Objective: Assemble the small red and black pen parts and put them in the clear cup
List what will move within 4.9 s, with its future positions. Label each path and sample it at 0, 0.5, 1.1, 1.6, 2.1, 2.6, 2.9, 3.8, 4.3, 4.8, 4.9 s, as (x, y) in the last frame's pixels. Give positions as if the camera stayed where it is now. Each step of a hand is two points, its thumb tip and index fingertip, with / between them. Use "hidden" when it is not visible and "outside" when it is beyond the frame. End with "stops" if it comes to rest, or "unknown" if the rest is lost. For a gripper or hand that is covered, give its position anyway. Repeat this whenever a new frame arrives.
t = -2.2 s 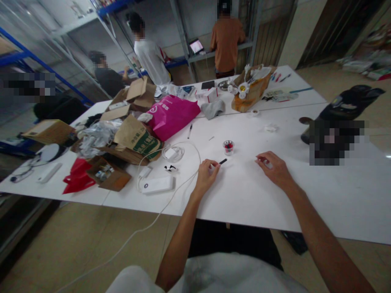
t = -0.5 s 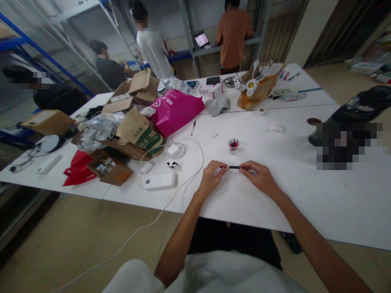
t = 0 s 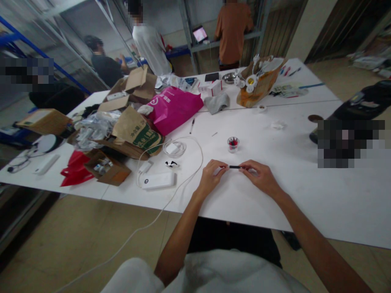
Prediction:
right hand: (240, 170)/(239, 168) (241, 170)/(239, 168) (240, 170)/(238, 169) (240, 171)/(240, 167) (240, 171)/(240, 171) (240, 170)/(240, 167) (241, 170)/(241, 171) (241, 170)/(241, 168) (241, 170)/(242, 168) (242, 170)/(244, 174) (242, 169)/(244, 175)

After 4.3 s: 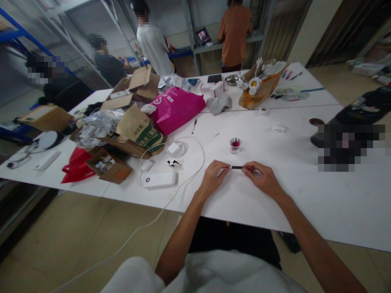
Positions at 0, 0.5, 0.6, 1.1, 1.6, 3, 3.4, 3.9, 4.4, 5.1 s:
small black pen part: (237, 168) (237, 169) (237, 170) (238, 169) (239, 142) (234, 145) (229, 162) (229, 163) (230, 165) (237, 136)
left hand: (231, 170)/(230, 169) (231, 171)/(231, 170) (231, 172)/(231, 171) (232, 172)/(231, 171) (228, 170)/(229, 168) (227, 169)/(225, 161) (229, 170)/(229, 168) (227, 167)/(228, 164) (229, 171)/(230, 170) (235, 142)/(236, 143)
right hand: (243, 170)/(243, 169) (244, 170)/(245, 175) (244, 170)/(246, 175) (244, 169)/(246, 174) (243, 140)/(246, 142) (237, 145)/(241, 146) (232, 160)/(234, 161) (236, 163)/(234, 162) (236, 164)/(234, 166) (237, 127)/(249, 142)

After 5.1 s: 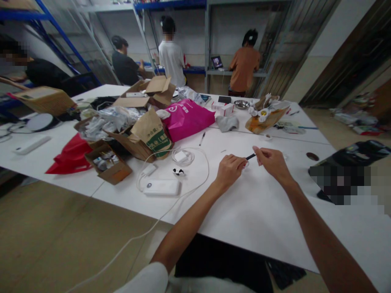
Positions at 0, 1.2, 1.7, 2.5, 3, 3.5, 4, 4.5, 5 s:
left hand: (247, 162)/(247, 163) (228, 153)/(228, 156) (227, 153)/(229, 158) (230, 154)/(220, 164) (231, 153)/(219, 163) (232, 153)/(220, 163) (232, 153)/(225, 162) (246, 168)/(247, 157) (243, 169)/(247, 157)
right hand: (253, 149)/(261, 164) (243, 155)/(253, 164) (250, 158)/(258, 169) (270, 160)/(278, 175) (271, 161)/(281, 174) (271, 161)/(282, 174) (270, 161)/(280, 173) (246, 170)/(246, 156) (244, 169)/(245, 157)

